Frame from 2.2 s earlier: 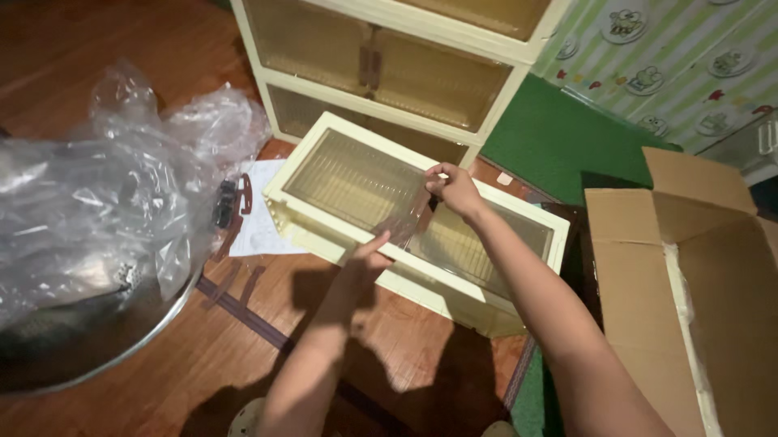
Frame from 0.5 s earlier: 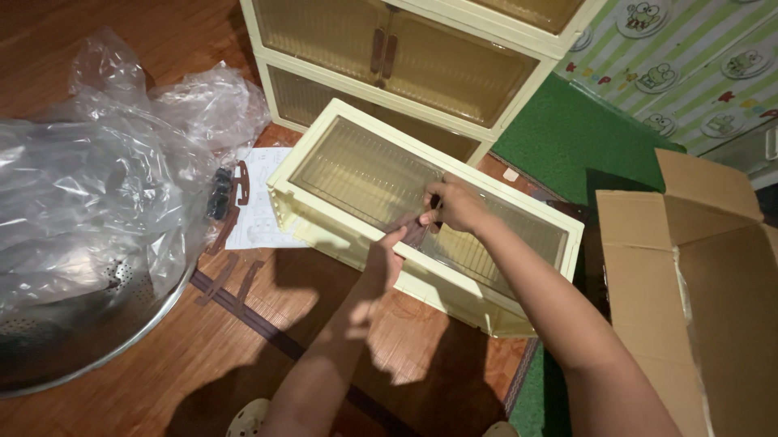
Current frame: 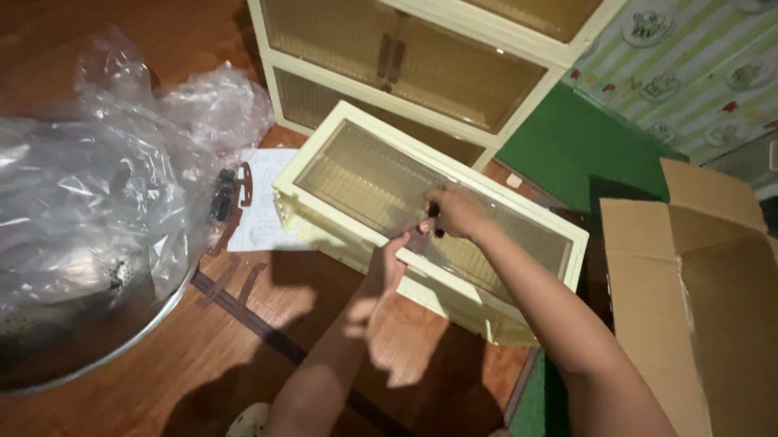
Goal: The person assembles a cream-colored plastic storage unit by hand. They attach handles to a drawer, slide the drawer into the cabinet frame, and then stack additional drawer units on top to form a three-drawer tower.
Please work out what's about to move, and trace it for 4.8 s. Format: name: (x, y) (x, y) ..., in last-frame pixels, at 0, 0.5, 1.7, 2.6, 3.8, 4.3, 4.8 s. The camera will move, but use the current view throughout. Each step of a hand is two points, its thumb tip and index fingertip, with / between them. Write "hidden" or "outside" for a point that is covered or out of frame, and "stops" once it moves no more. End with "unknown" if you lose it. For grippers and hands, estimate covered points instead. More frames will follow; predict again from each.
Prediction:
left hand: (403, 235)/(421, 224) (390, 236)/(420, 216) (383, 243)/(392, 219) (357, 212)/(379, 199) (350, 210)/(375, 200) (342, 219)/(327, 233) (466, 234)/(455, 235)
right hand: (423, 231)/(428, 207) (473, 177)/(473, 168) (449, 193)/(448, 181) (460, 176)/(457, 175) (436, 227)/(417, 197) (427, 200)/(422, 175) (429, 174)/(426, 137)

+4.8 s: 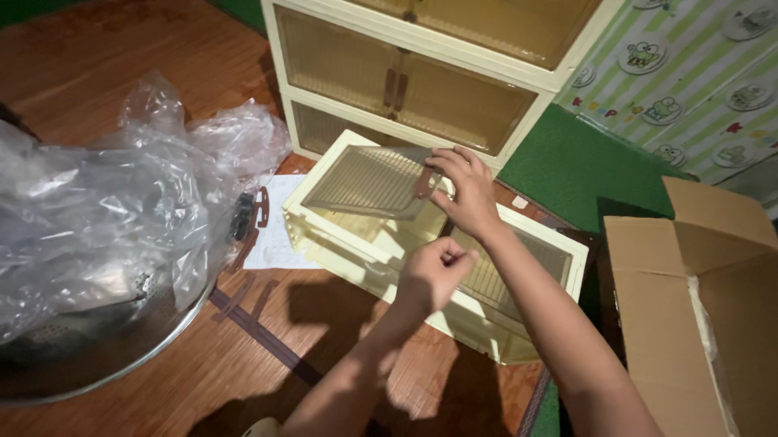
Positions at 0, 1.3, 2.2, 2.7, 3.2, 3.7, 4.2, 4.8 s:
left hand: (470, 251)/(460, 253) (445, 186)/(437, 157) (449, 211)/(445, 189) (368, 172)/(366, 163) (270, 209)/(268, 176) (291, 202)/(293, 176) (316, 261)/(319, 212) (280, 315)/(274, 300)
right hand: (435, 195)/(431, 161) (447, 182)/(447, 153) (447, 178)/(451, 189) (446, 196)/(461, 188) (396, 202)/(405, 190) (371, 228)/(375, 224) (352, 236)/(354, 231) (397, 215)/(400, 212)

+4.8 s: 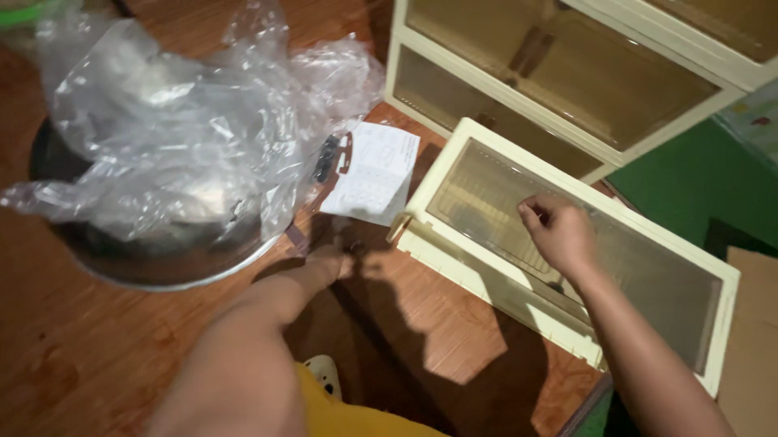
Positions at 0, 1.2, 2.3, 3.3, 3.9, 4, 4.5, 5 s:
cream plastic drawer unit with translucent doors: (562, 252) (569, 248) (553, 246) (563, 248) (565, 246) (565, 248) (580, 254) (579, 254)
brown plastic side handle: hidden (412, 183) (415, 175) (422, 184) (426, 184) (425, 184) (431, 189) (438, 180)
left hand: (347, 266)/(342, 250) (409, 212)/(398, 191) (420, 214)/(408, 197) (422, 225)/(413, 208) (427, 224)/(415, 203) (427, 224)/(416, 204) (428, 231)/(419, 209) (427, 221)/(420, 209)
right hand: (522, 209)/(523, 206) (715, 269)/(744, 280) (420, 256)/(421, 248) (423, 259)/(415, 244) (415, 264)/(417, 239) (413, 254)/(419, 252) (430, 218)/(430, 209) (419, 252)/(416, 240)

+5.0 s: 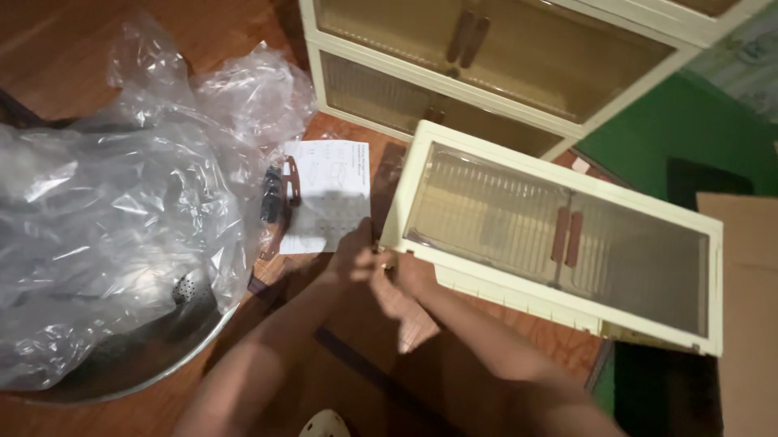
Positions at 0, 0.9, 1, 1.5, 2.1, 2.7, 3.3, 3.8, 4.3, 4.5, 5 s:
cream plastic drawer unit with translucent doors: (550, 243) (539, 239) (531, 260) (508, 269) (510, 246) (522, 264) (522, 264) (509, 260) stops
brown plastic side handle: (380, 205) (363, 183) (356, 187) (353, 164) (341, 166) (354, 200) (350, 182) (360, 201) stops
left hand: (387, 244)/(377, 231) (392, 227)/(365, 213) (386, 222)/(358, 209) (372, 198)/(343, 185) (347, 175)/(347, 176) (340, 208)/(340, 195) (350, 195)/(356, 190) (366, 206)/(371, 200) (368, 213)/(374, 206) (368, 215)/(373, 208) (366, 217)/(370, 214)
right hand: (388, 272)/(383, 259) (735, 252)/(724, 251) (725, 246)/(722, 245) (667, 236)/(663, 227) (660, 224)/(670, 210) (389, 181)/(377, 182) (388, 164)/(388, 170) (363, 198)/(369, 190) stops

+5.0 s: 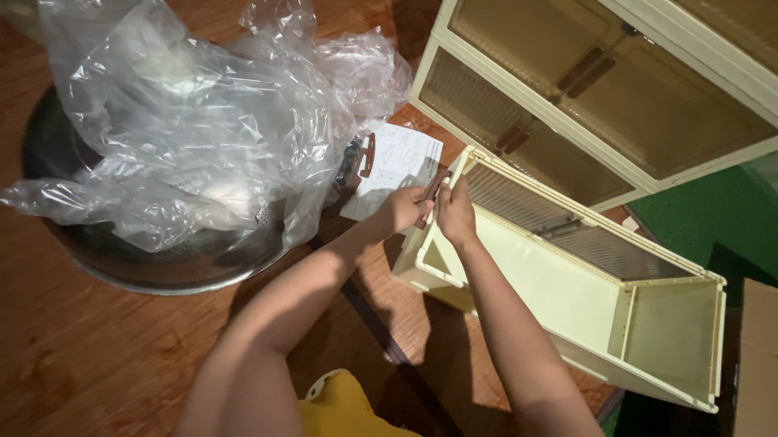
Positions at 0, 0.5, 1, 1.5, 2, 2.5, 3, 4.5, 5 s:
left hand: (430, 204)/(433, 203) (427, 207)/(426, 201) (425, 209)/(420, 205) (418, 220)/(413, 217) (418, 226)/(408, 218) (416, 224)/(410, 217) (416, 222)/(415, 221) (417, 227)/(411, 225) (415, 228)/(411, 226)

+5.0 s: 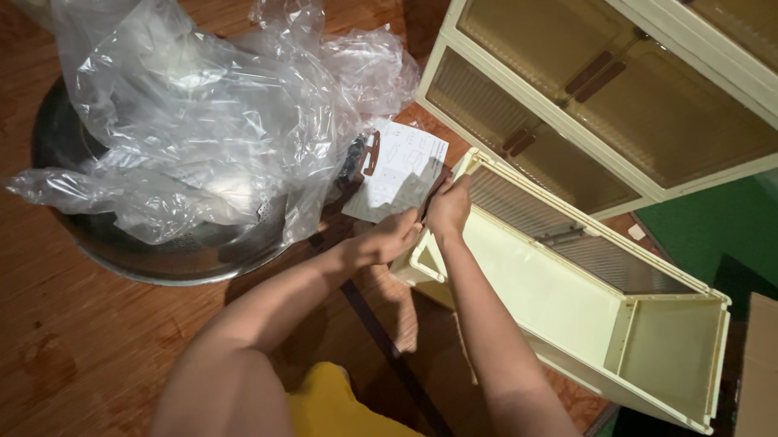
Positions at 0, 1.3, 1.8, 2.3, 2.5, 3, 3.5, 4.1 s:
cream plastic drawer unit with translucent doors: (564, 291) (566, 283) (558, 295) (558, 295) (558, 295) (558, 295) (558, 295) (559, 272)
brown plastic side handle: hidden hidden hidden hidden (337, 207) (614, 255) outside outside
left hand: (418, 227)/(414, 226) (421, 216)/(420, 217) (372, 246)/(366, 230) (340, 269)/(336, 242) (342, 235)/(338, 218) (575, 266)/(579, 242) (642, 431)/(675, 402) (616, 368)/(629, 367)
right hand: (450, 178)/(452, 183) (447, 171)/(451, 177) (501, 198)/(507, 188) (561, 232)/(554, 230) (555, 243)/(549, 239) (686, 262)/(602, 254) outside (767, 384)/(775, 382)

